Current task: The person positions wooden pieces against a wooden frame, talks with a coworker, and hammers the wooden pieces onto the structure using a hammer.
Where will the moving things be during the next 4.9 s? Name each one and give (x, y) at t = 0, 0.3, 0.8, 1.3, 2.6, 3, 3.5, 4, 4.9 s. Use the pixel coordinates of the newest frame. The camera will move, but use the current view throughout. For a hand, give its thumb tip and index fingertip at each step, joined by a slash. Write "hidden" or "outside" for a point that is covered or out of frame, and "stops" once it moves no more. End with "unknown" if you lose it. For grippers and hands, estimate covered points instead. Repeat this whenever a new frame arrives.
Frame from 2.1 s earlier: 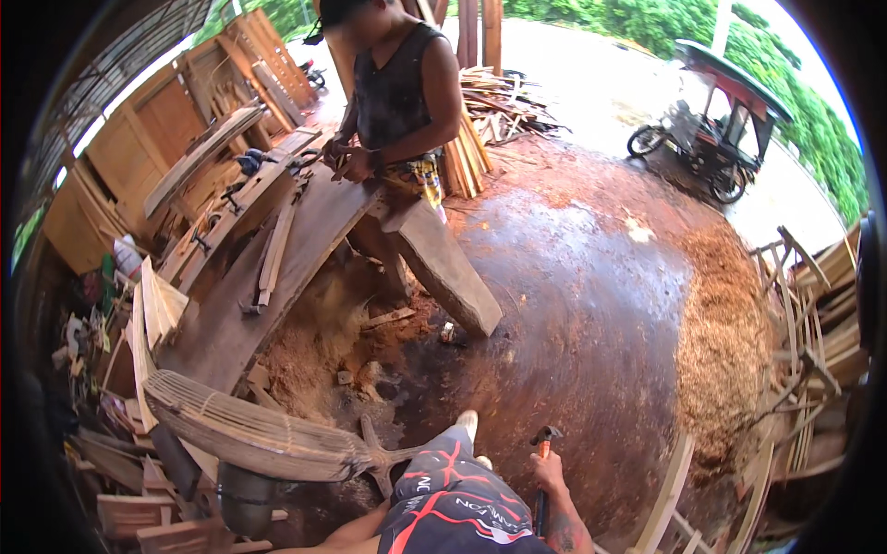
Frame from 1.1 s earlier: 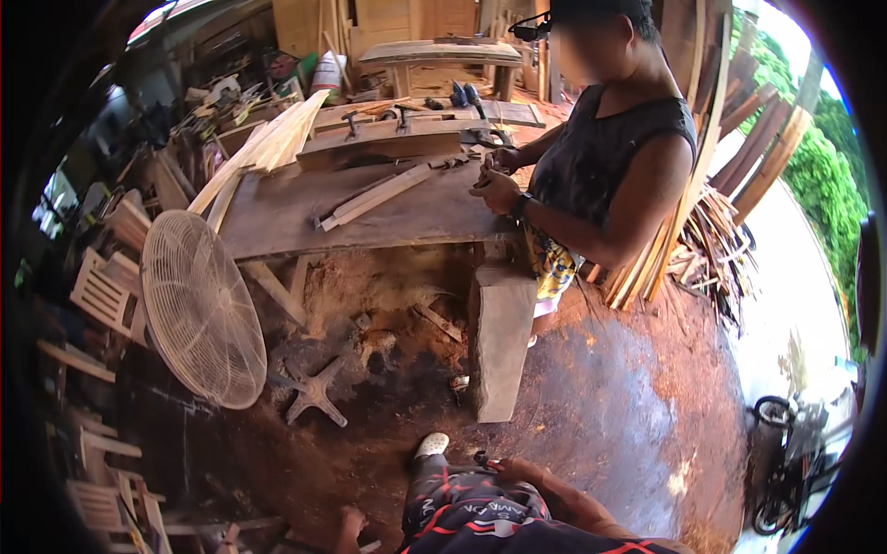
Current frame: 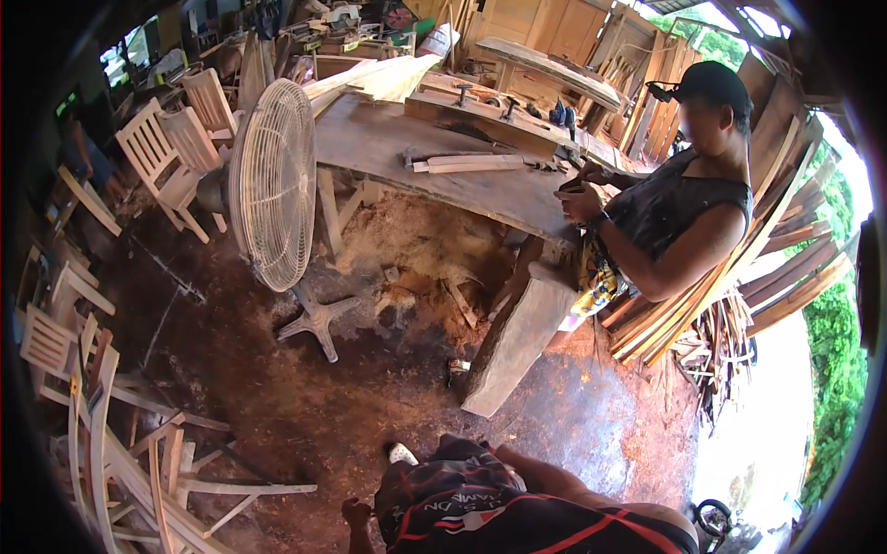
claw hammer with orange and black handle: (488, 447) (476, 427) (431, 340) (408, 244) (352, 303) (339, 316) (329, 331) (336, 340) (353, 411)
left hand: (363, 501)/(355, 493) (341, 498)/(344, 494) (335, 385)/(339, 385) (389, 257)/(395, 260) (354, 295)/(355, 297) (347, 301)/(349, 307) (338, 314)/(338, 322) (343, 323)/(344, 331) (360, 399)/(359, 402)
right hand: (482, 447)/(485, 444) (468, 433)/(470, 427) (432, 348)/(430, 346) (403, 241)/(411, 247) (529, 192)/(551, 211) (561, 202)/(579, 219) (551, 204)/(568, 205) (540, 207)/(564, 215) (429, 336)/(426, 326)

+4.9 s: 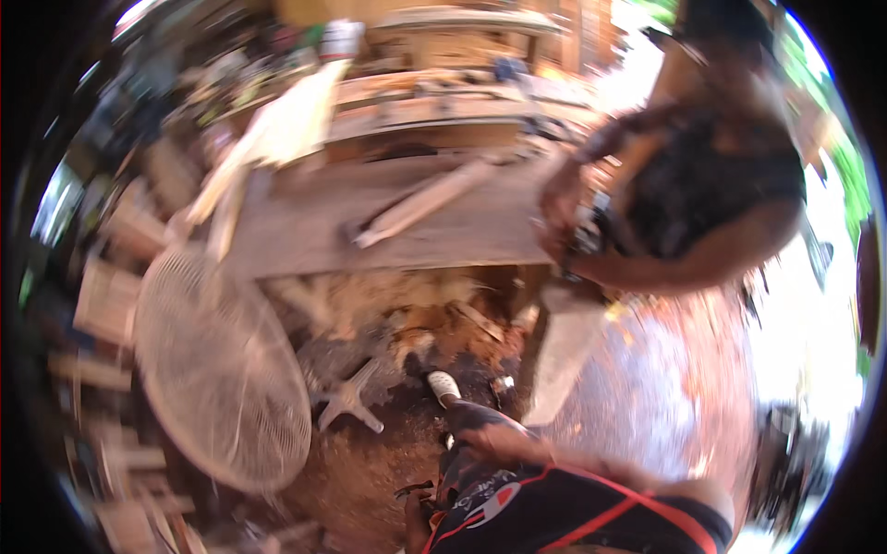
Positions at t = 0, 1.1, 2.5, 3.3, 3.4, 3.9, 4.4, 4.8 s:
claw hammer with orange and black handle: (421, 501) (538, 549) outside outside outside outside outside outside
left hand: (423, 490)/(424, 490) outside outside unknown
right hand: (465, 451)/(458, 435) (522, 532)/(532, 529) outside outside outside outside outside outside

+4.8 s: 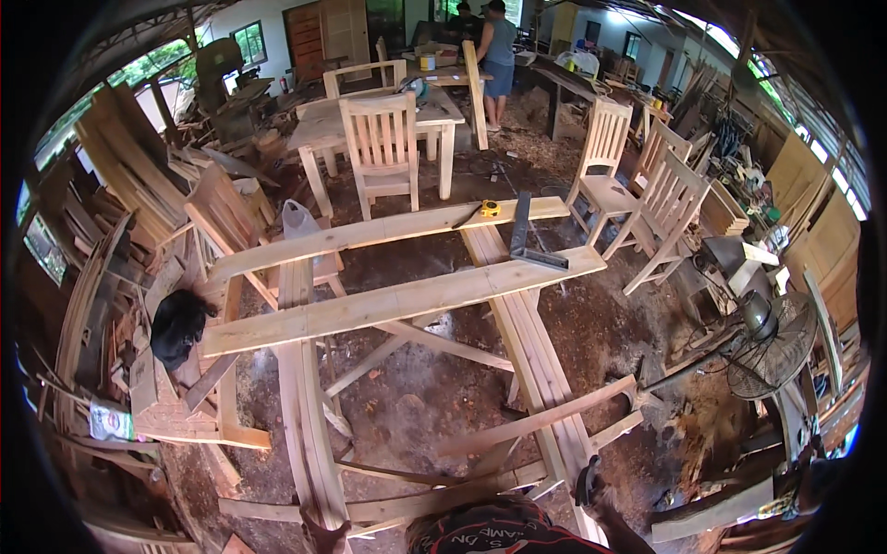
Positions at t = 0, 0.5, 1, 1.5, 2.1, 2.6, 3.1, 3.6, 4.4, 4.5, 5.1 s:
claw hammer with orange and black handle: (586, 485) (586, 486) (622, 525) (636, 529) (588, 492) (601, 481) (592, 487) (590, 494) (589, 484) (588, 478) (581, 492)
short reddish wooden slat: (541, 420) (541, 420) (541, 420) (523, 453) (455, 499) (444, 496) (439, 503) (457, 510) (474, 503) (473, 498) (461, 504)
left hand: (350, 527)/(303, 503) (345, 503)/(286, 485) (510, 446)/(513, 401) (454, 478)/(453, 455) (412, 513)/(409, 501) (422, 512)/(408, 491) (356, 527)/(337, 514) (341, 535)/(321, 522) (321, 540)/(307, 522) (319, 533)/(310, 520) (359, 527)/(375, 536)
right hand: (572, 493)/(585, 485) (597, 478)/(577, 490) (611, 521)/(624, 512) (626, 509)/(632, 512) (566, 461)/(570, 458) (578, 446)/(583, 435) (571, 453)/(572, 441) (571, 474)/(571, 465) (570, 473)/(570, 463) (569, 467)/(571, 450) (565, 473)/(571, 454)

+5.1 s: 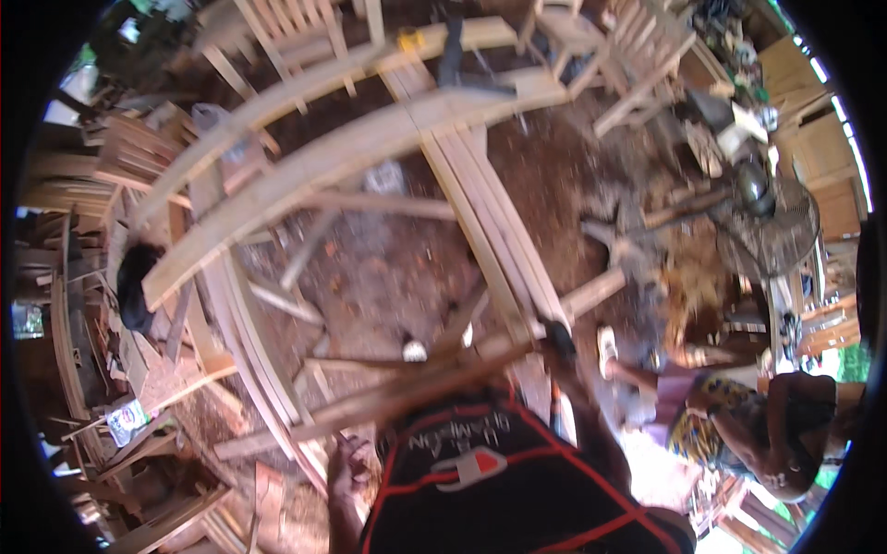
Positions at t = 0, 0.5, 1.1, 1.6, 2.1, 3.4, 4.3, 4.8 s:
claw hammer with orange and black handle: (559, 367) (548, 365) (547, 358) (547, 369) (551, 353) (568, 351) (558, 370) (560, 376)
short reddish wooden slat: (423, 395) (317, 354) (377, 367) (399, 399) (411, 393) (401, 407) (425, 412) (425, 408)
left hand: (334, 435)/(353, 439) (266, 363)/(263, 356) (370, 385)/(366, 373) (463, 383)/(450, 377) (474, 378)/(468, 361) (331, 443)/(297, 428) (318, 458)/(300, 449) (315, 459)/(296, 444)
right hand: (539, 344)/(543, 321) (518, 352)/(522, 320) (532, 340)/(539, 313) (534, 363)/(534, 362) (542, 352)/(545, 350) (553, 343)/(556, 332) (538, 363)/(542, 351) (540, 363)/(543, 350)

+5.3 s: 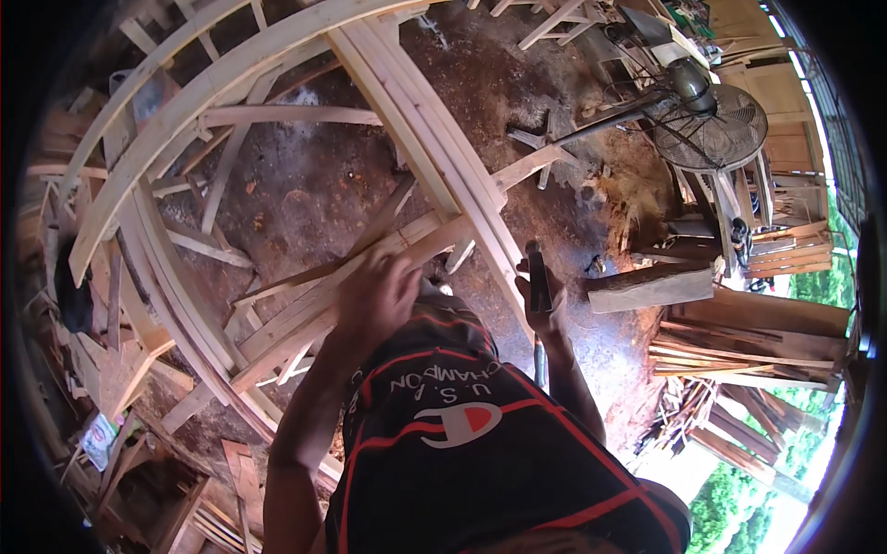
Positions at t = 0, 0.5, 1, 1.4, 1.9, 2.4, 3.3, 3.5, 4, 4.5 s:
claw hammer with orange and black handle: (539, 302) (586, 351) (586, 339) (581, 320) (554, 298) (541, 287) (557, 303) (548, 302) (532, 315) (538, 317)
short reddish wooden slat: (346, 303) (336, 293) (335, 297) (343, 298) (363, 291) (363, 291) (356, 295) (357, 295) (363, 291) (365, 289)
left hand: (413, 280)/(403, 261) (438, 231)/(427, 205) (438, 231)/(425, 207) (447, 235)/(437, 207) (493, 275)/(493, 255) (490, 275)/(487, 252) (450, 220)/(451, 216) (445, 224)/(447, 222) (455, 261)/(464, 237) (455, 259)/(464, 237)
right hand: (520, 277)/(523, 263) (578, 342)/(580, 338) (579, 331)/(578, 326) (575, 313)/(572, 310) (530, 301)/(535, 276) (512, 289)/(518, 277) (548, 289)/(539, 266) (533, 305)/(526, 273) (536, 309)/(521, 331) (520, 340)/(515, 329)

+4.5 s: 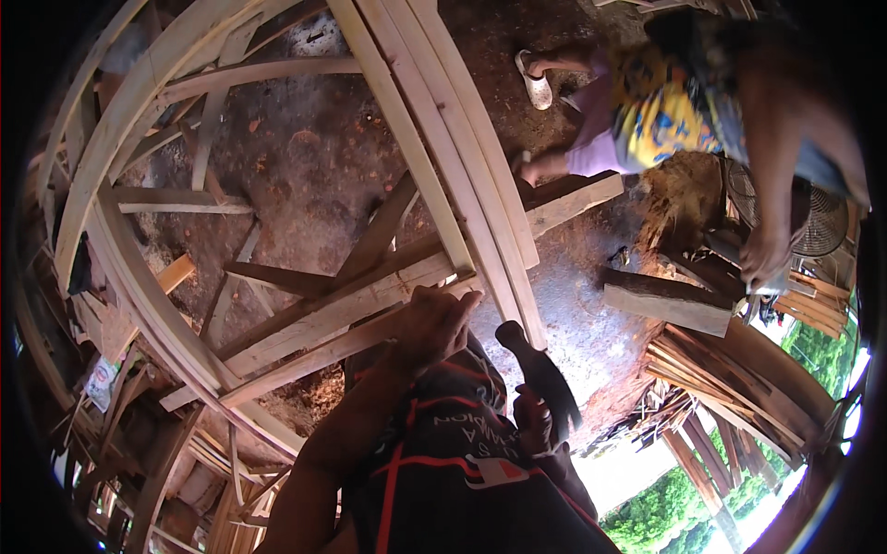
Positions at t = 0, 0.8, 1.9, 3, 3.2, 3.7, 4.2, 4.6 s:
claw hammer with orange and black handle: (538, 388) (532, 367) (551, 361) (522, 394) (503, 364) (548, 385) (551, 357) (556, 363)
left hand: (462, 310)/(478, 293) (468, 301)/(463, 273) (466, 299)/(456, 253) (460, 294)/(444, 238) (461, 297)/(447, 240) (462, 293)/(455, 243) stops
right hand: (511, 410)/(511, 390) (502, 378)/(506, 359) (550, 369)/(525, 357) (503, 409)/(513, 380) (495, 396)/(502, 367) (526, 411)/(529, 386) (522, 380)/(525, 363) (522, 374)/(519, 357)

